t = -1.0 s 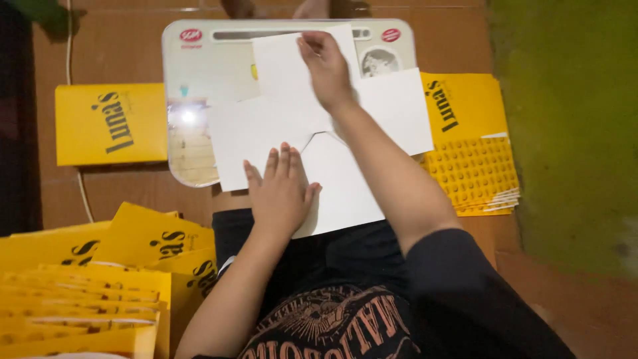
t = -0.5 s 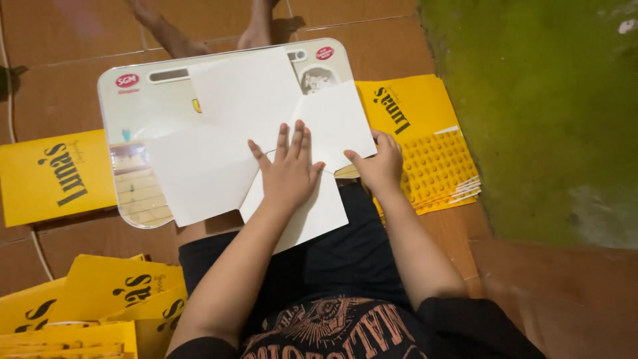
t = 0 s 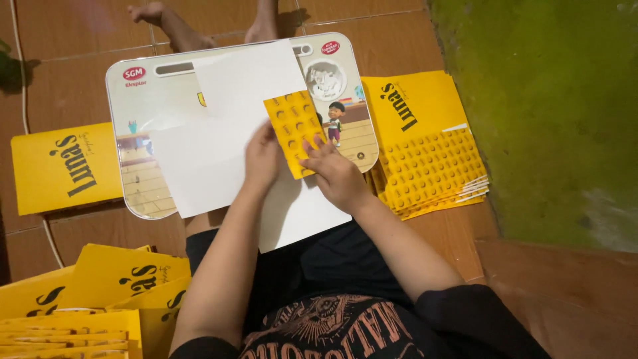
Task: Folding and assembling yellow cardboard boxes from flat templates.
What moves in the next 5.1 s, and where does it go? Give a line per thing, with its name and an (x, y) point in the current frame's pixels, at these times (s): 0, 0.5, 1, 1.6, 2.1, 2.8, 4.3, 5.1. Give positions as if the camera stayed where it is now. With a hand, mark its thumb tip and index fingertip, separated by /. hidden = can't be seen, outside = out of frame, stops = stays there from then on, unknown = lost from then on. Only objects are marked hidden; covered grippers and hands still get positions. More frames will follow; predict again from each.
yellow and white cardboard box template: (265, 146) (260, 145) (254, 144) (256, 143) (263, 147) (262, 143) (266, 138) (258, 131)
left hand: (278, 144)/(280, 121) (320, 124)/(309, 99) (311, 121)/(304, 94) (285, 108)/(282, 83) (172, 170)/(134, 161) (295, 193)/(263, 152) (279, 185)/(264, 154) (243, 137)/(221, 111)
right hand: (313, 168)/(301, 163) (319, 153)/(319, 147) (325, 159)/(345, 102) (299, 133)/(295, 103) (218, 169)/(221, 137) (252, 136)/(259, 132) (260, 146)/(259, 133) (210, 110)/(196, 80)

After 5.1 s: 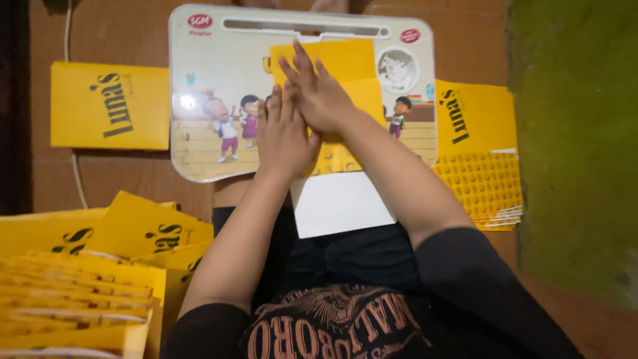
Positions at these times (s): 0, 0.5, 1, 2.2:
left hand: (316, 130)/(297, 98) (319, 131)/(290, 96) (320, 129)/(292, 94) (318, 138)/(314, 108)
right hand: (288, 95)/(281, 61) (336, 39)/(363, 1) (356, 110)/(384, 73) (355, 185)/(355, 176)

